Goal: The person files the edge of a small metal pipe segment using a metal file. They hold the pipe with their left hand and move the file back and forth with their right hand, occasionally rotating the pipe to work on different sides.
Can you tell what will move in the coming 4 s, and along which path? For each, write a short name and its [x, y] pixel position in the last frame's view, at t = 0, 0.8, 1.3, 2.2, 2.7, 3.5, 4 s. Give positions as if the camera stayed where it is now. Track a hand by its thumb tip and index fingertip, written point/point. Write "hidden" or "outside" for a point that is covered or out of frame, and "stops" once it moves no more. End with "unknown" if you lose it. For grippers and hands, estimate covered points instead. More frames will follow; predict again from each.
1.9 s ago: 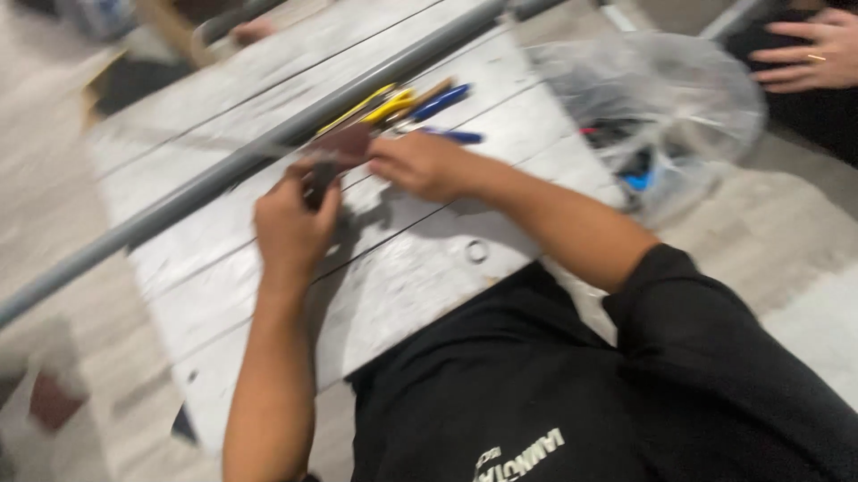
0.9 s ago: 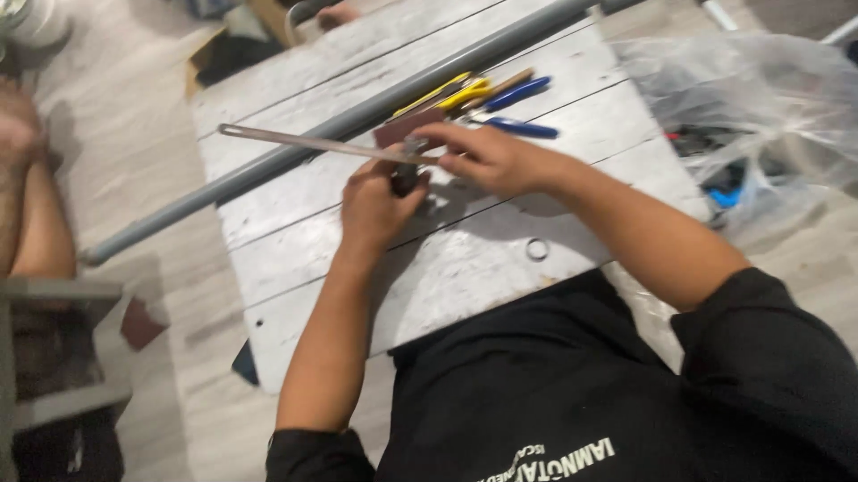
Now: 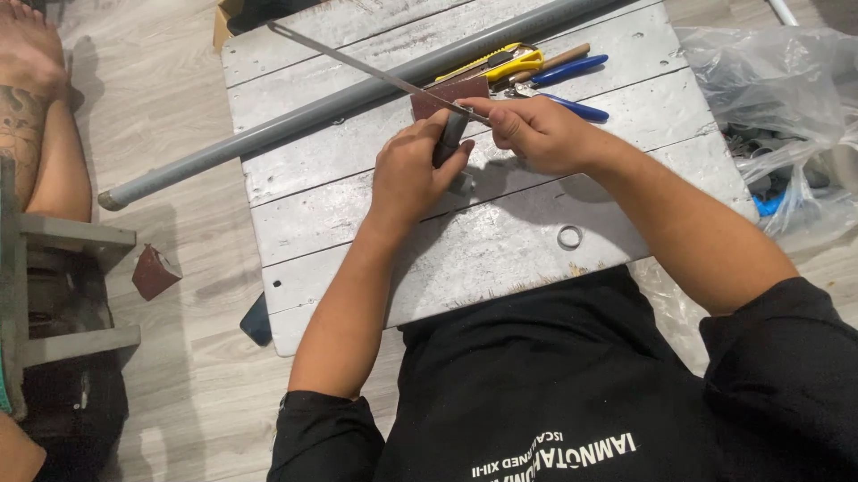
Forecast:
thin metal saw blade: [399, 83] [389, 81] [390, 79] [392, 75] [413, 65] [398, 90] [397, 79]
left hand: [470, 147]/[449, 115] [454, 150]/[449, 120] [453, 151]/[446, 120] [452, 149]/[441, 120] [458, 144]/[443, 118] [457, 147]/[439, 134] [449, 145]/[427, 131]
right hand: [498, 108]/[461, 102] [482, 135]/[457, 107] [487, 125]/[455, 104] [484, 131]/[455, 105] [482, 119]/[456, 103] [467, 136]/[471, 122] [471, 121]/[476, 133]

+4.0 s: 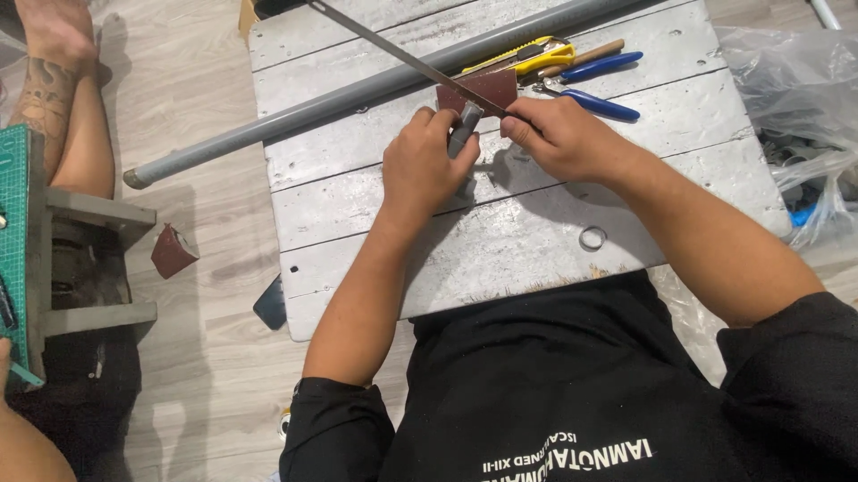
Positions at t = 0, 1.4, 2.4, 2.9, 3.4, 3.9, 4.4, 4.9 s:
short gray pipe with T-fitting: [460, 141] [390, 215] stops
thin metal saw blade: [426, 70] [378, 170] [419, 183] [421, 181] [412, 184] [406, 182] [377, 173] [381, 174]
left hand: [475, 139]/[453, 123] [398, 199]/[385, 203] [388, 200]/[385, 204] [392, 201]/[388, 202] [385, 200]/[386, 204] [381, 204]/[384, 206] stops
right hand: [500, 114]/[503, 127] [439, 201]/[452, 200] [493, 208]/[509, 204] [487, 208]/[509, 201] [466, 210]/[488, 206] [468, 212]/[486, 206] [440, 198]/[458, 193] [445, 198]/[460, 193]

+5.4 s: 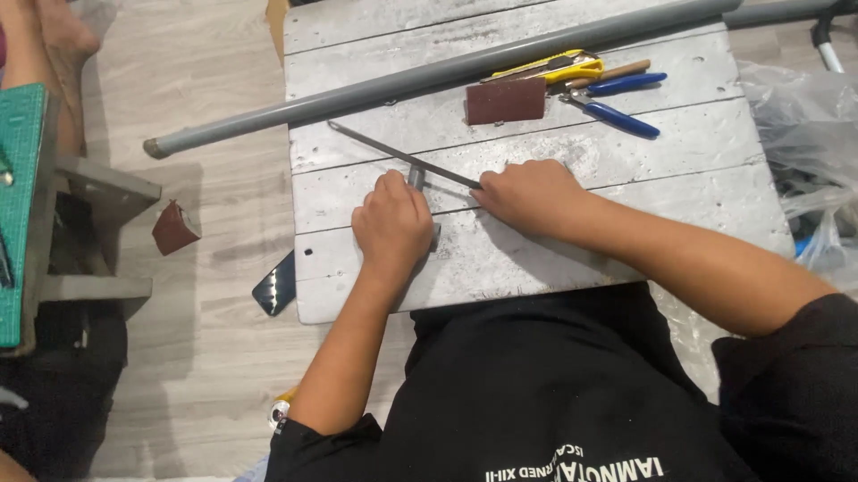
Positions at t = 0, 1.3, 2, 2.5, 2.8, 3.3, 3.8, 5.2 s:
short gray pipe with T-fitting: [416, 202] [420, 203] [425, 204] [429, 206] [429, 206] [435, 206] [430, 202] [434, 217]
thin metal saw blade: [426, 166] [421, 164] [448, 176] [423, 158] [461, 179] [451, 170] [431, 163] [422, 166]
left hand: [405, 191]/[405, 196] [411, 192]/[411, 197] [416, 192]/[419, 199] [419, 191]/[423, 199] [418, 192]/[420, 198] [428, 193]/[426, 197] [420, 190]/[416, 193] [440, 198]/[429, 203]
right hand: [480, 198]/[498, 193] [478, 198]/[495, 194] [507, 218]/[528, 216] [468, 195]/[486, 191] [520, 219]/[543, 220] [509, 207]/[526, 207] [482, 203]/[502, 202] [476, 208]/[497, 218]

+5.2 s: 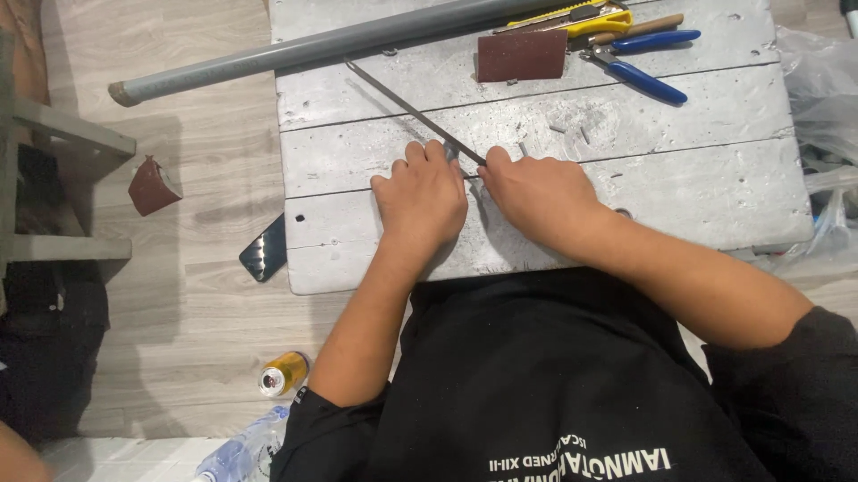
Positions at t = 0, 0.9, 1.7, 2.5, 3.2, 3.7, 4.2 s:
short gray pipe with T-fitting: [442, 185] [447, 184] [461, 188] [414, 155] [507, 54] stops
thin metal saw blade: [432, 126] [439, 129] [472, 133] [443, 65] outside outside outside
left hand: [450, 164]/[436, 169] [453, 164]/[438, 168] [480, 170]/[460, 171] [435, 137]/[416, 138] [525, 68]/[524, 40] [531, 75]/[527, 52] [527, 70]/[522, 48]
right hand: [490, 176]/[511, 188] [509, 185]/[520, 189] [523, 206]/[539, 209] [489, 133]/[510, 145] [544, 46]/[551, 46] [555, 47]/[548, 56] [554, 42]/[558, 66]

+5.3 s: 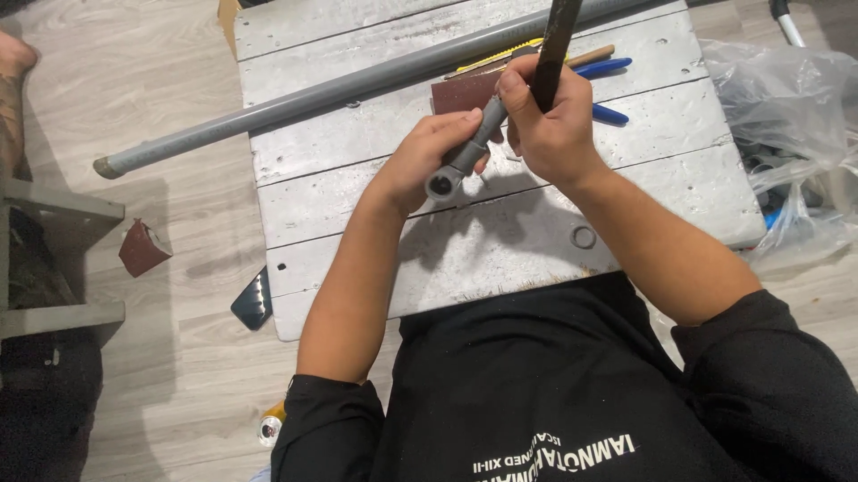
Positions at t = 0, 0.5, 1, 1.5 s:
short gray pipe with T-fitting: [475, 139] [446, 101] [441, 102] [426, 110]
thin metal saw blade: [560, 27] [504, 78] [462, 116] [430, 146]
left hand: [483, 111]/[491, 149] [455, 102]/[442, 80] [463, 102]/[440, 87] [448, 99]/[434, 95]
right hand: [505, 72]/[504, 90] [488, 94]/[462, 78] [512, 94]/[494, 53] [484, 149]/[482, 121]

